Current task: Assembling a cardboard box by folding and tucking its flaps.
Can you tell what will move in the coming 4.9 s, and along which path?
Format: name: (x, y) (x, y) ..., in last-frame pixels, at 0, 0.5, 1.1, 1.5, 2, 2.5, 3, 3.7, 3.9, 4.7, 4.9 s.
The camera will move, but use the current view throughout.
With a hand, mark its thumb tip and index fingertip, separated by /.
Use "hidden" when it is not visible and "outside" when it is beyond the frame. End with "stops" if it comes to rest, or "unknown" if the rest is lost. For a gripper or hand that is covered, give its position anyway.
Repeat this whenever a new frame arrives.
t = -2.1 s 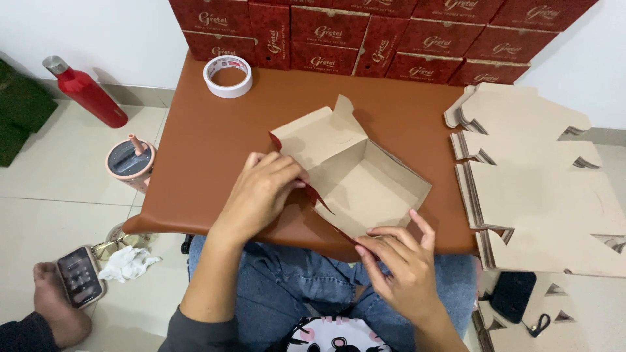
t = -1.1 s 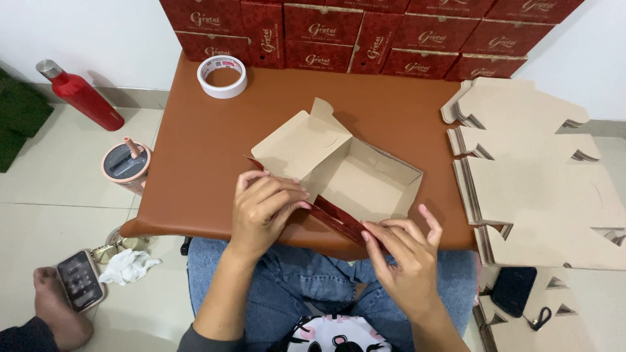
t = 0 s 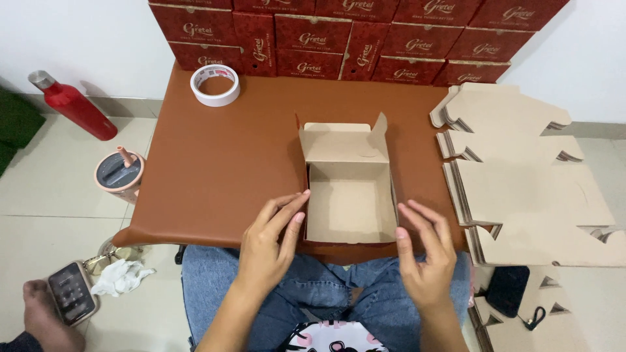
red cardboard box with floral lid: (347, 191) (345, 182) (350, 173) (358, 191) (359, 200) (363, 207) (353, 202) (347, 193) (353, 187) (367, 214) (375, 217)
left hand: (300, 217)/(305, 194) (275, 108)/(280, 125) (305, 96)/(308, 108) (314, 177)/(318, 148) (318, 191)/(316, 161) (320, 208)/(315, 172) (315, 212)/(308, 176) (311, 214)/(300, 167) (308, 208)/(298, 162) (334, 266)/(301, 163) (341, 262)/(304, 158)
right hand: (398, 231)/(403, 209) (423, 112)/(412, 121) (392, 101)/(394, 96) (421, 170)/(420, 141) (411, 190)/(406, 161) (406, 207)/(402, 177) (396, 209)/(394, 179) (391, 224)/(390, 183) (392, 214)/(386, 185) (414, 205)/(401, 192) (421, 197)/(407, 189)

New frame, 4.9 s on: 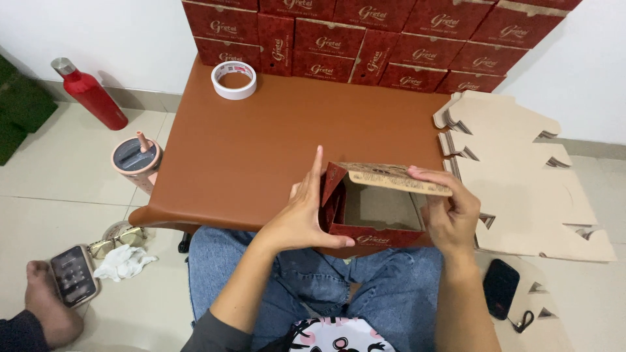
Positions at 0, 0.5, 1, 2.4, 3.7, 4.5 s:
red cardboard box with floral lid: (381, 207) (378, 194) (382, 193) (389, 190) (394, 187) (388, 180)
left hand: (349, 247)/(317, 148) (327, 190)/(311, 145) (347, 207)/(325, 161) (347, 207)/(344, 160) (361, 210)/(351, 165) (362, 216)/(366, 192)
right hand: (427, 185)/(414, 180) (430, 165)/(435, 142) (446, 162)/(424, 145) (447, 175)/(439, 150) (441, 200)/(435, 165) (428, 212)/(423, 193)

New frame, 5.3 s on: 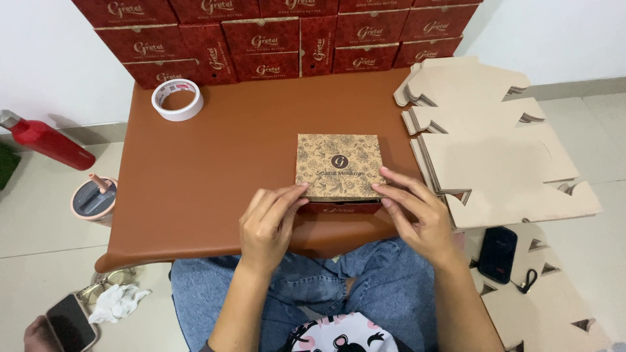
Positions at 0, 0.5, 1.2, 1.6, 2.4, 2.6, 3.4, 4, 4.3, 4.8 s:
red cardboard box with floral lid: (339, 173) (341, 171) (340, 166) (360, 145) outside outside outside hidden hidden hidden
left hand: (305, 195)/(306, 185) (302, 197)/(308, 197) (309, 201)/(320, 181) (320, 185)/(311, 150) outside outside outside (300, 193)/(299, 168) (303, 194)/(295, 167) (306, 196)/(291, 169)
right hand: (386, 198)/(375, 190) (384, 199)/(374, 190) (373, 208)/(373, 185) (384, 191)/(394, 161) outside outside outside (317, 188)/(317, 164) (320, 190)/(321, 165) (424, 217)/(448, 187)

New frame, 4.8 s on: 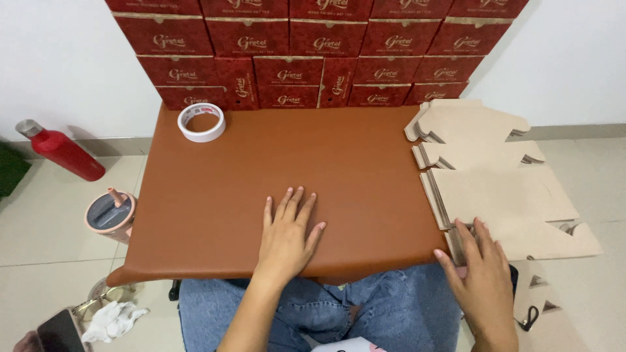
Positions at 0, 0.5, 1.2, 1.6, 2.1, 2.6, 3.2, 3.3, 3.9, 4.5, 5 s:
flat die-cut cardboard box blank: (497, 180) (497, 181) (500, 185) (503, 185) (464, 200) (337, 210) (337, 194) (333, 196) (327, 196) (329, 213) (326, 194)
left hand: (323, 224)/(309, 196) (322, 226)/(311, 196) (322, 225)/(309, 198) (321, 225)/(308, 198) (311, 223)/(296, 190) (275, 275)/(280, 261) (279, 236)/(276, 221) (275, 240)/(268, 206) (272, 253)/(275, 232) (256, 280)/(275, 261) (265, 213)/(256, 216)
right hand: (438, 253)/(460, 223) (471, 259)/(480, 247) (481, 250)/(491, 246) (498, 258)/(508, 245) (435, 246)/(436, 253) (282, 293)/(265, 272) (365, 246)/(353, 224) (349, 267)/(348, 235) (272, 290)/(280, 242) (423, 274)/(388, 245) (381, 209)/(398, 185)

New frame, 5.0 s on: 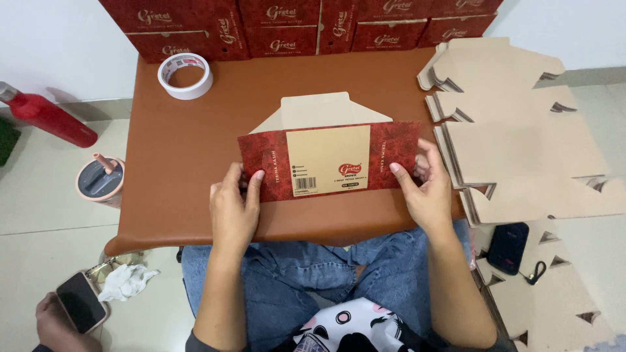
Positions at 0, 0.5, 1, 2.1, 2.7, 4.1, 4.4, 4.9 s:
flat die-cut cardboard box blank: (329, 152) (323, 151) (327, 151) (332, 194) (317, 169) (330, 169) (323, 165) (317, 157)
left hand: (263, 175)/(254, 178) (269, 175)/(255, 157) (262, 176)/(255, 158) (268, 230)/(282, 207) (270, 175)/(261, 155) (287, 162)/(274, 133) (282, 155)/(268, 118) (284, 122)/(258, 113)
right hand: (390, 166)/(410, 138) (340, 185)/(350, 150) (314, 187)/(314, 152) (411, 212)/(389, 198) (349, 167)/(351, 142) (318, 140)/(298, 124) (317, 152)/(290, 113) (319, 220)/(308, 192)

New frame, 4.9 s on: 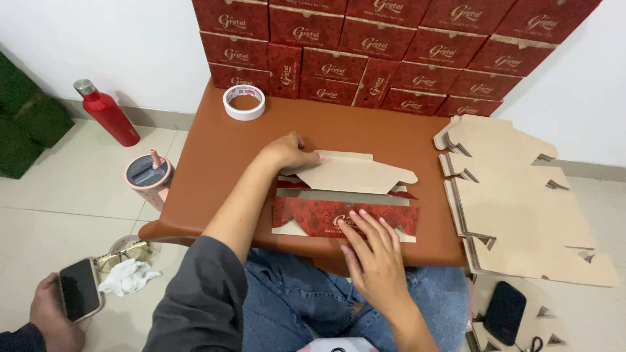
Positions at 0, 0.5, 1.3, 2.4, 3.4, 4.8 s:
flat die-cut cardboard box blank: (346, 194) (331, 184) (319, 198) (361, 195) (358, 197) (318, 195)
left hand: (321, 159)/(298, 148) (271, 144)/(266, 120) (301, 241)/(285, 209) (346, 231)/(331, 199) (327, 250)/(293, 197) (379, 261)/(377, 228)
right hand: (343, 248)/(340, 220) (345, 229)/(326, 206) (426, 257)/(412, 225) (369, 233)/(368, 213) (342, 230)/(347, 200) (384, 250)/(384, 227)

